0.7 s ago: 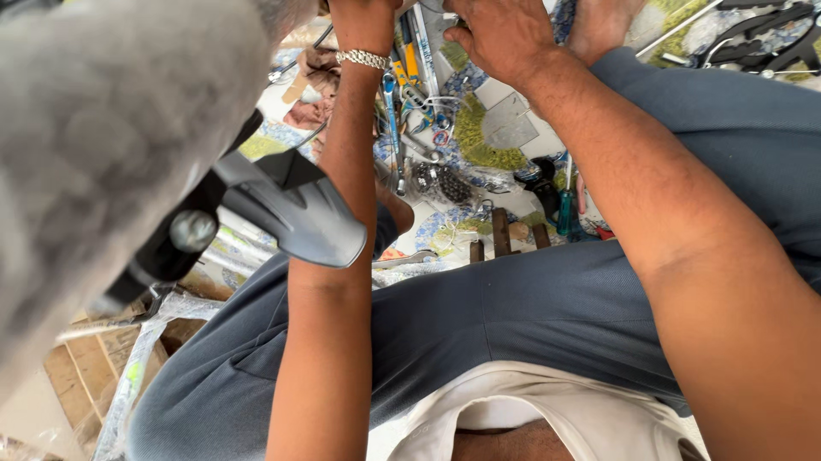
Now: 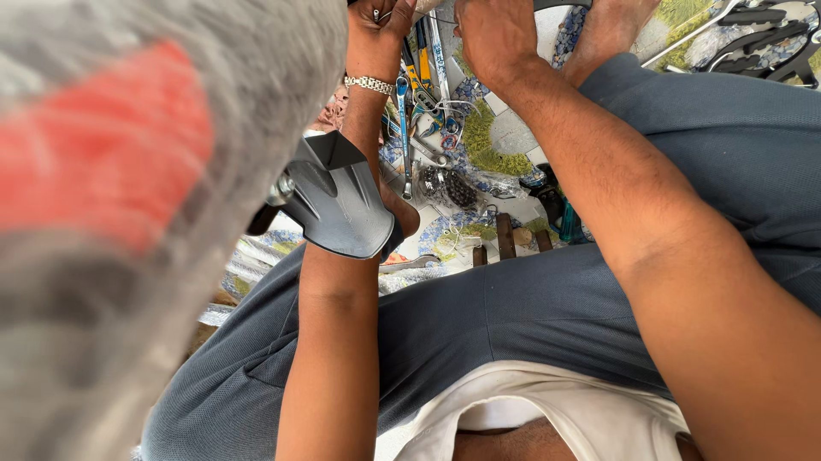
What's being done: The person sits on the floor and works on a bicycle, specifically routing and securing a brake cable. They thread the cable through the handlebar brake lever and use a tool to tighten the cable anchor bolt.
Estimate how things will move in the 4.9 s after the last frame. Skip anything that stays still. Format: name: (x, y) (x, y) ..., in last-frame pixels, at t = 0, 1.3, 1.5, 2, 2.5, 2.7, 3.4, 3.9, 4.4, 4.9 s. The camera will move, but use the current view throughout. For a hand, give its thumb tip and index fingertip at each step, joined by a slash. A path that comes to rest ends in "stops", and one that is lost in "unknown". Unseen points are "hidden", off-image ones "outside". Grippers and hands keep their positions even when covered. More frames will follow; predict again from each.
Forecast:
brake cable with black housing: (408, 17) (414, 24) (417, 25) (421, 26) (419, 26) (395, 23) (410, 20) (412, 18) (408, 19) (384, 21)
left hand: (405, 3)/(392, 13) (405, 8)/(383, 29) (409, 11)/(388, 29) (408, 11)/(388, 33) (409, 9)/(389, 31) (409, 8)/(389, 34) (408, 5)/(397, 32) (406, 3)/(392, 34) (407, 5)/(397, 32) (406, 5)/(387, 36)

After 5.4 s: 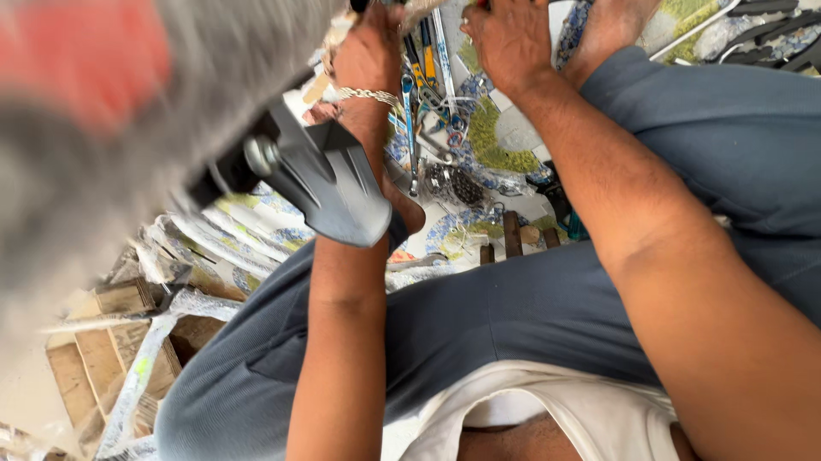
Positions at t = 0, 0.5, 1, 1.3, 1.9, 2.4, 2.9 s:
brake cable with black housing: (385, 19) (408, 20) (393, 65) (401, 60) (223, 259) (192, 264) (167, 238)
left hand: (392, 17)/(385, 22) (428, 31)/(422, 21) (456, 41)/(468, 11) (427, 75)/(414, 73) (191, 250)/(185, 244) (216, 247)/(184, 220) (199, 217)/(178, 207)
right hand: (468, 28)/(476, 19) (533, 32)/outside (540, 42)/outside (482, 81)/(445, 41) (363, 223)/(367, 191) (274, 258)/(257, 250) (281, 224)/(263, 219)

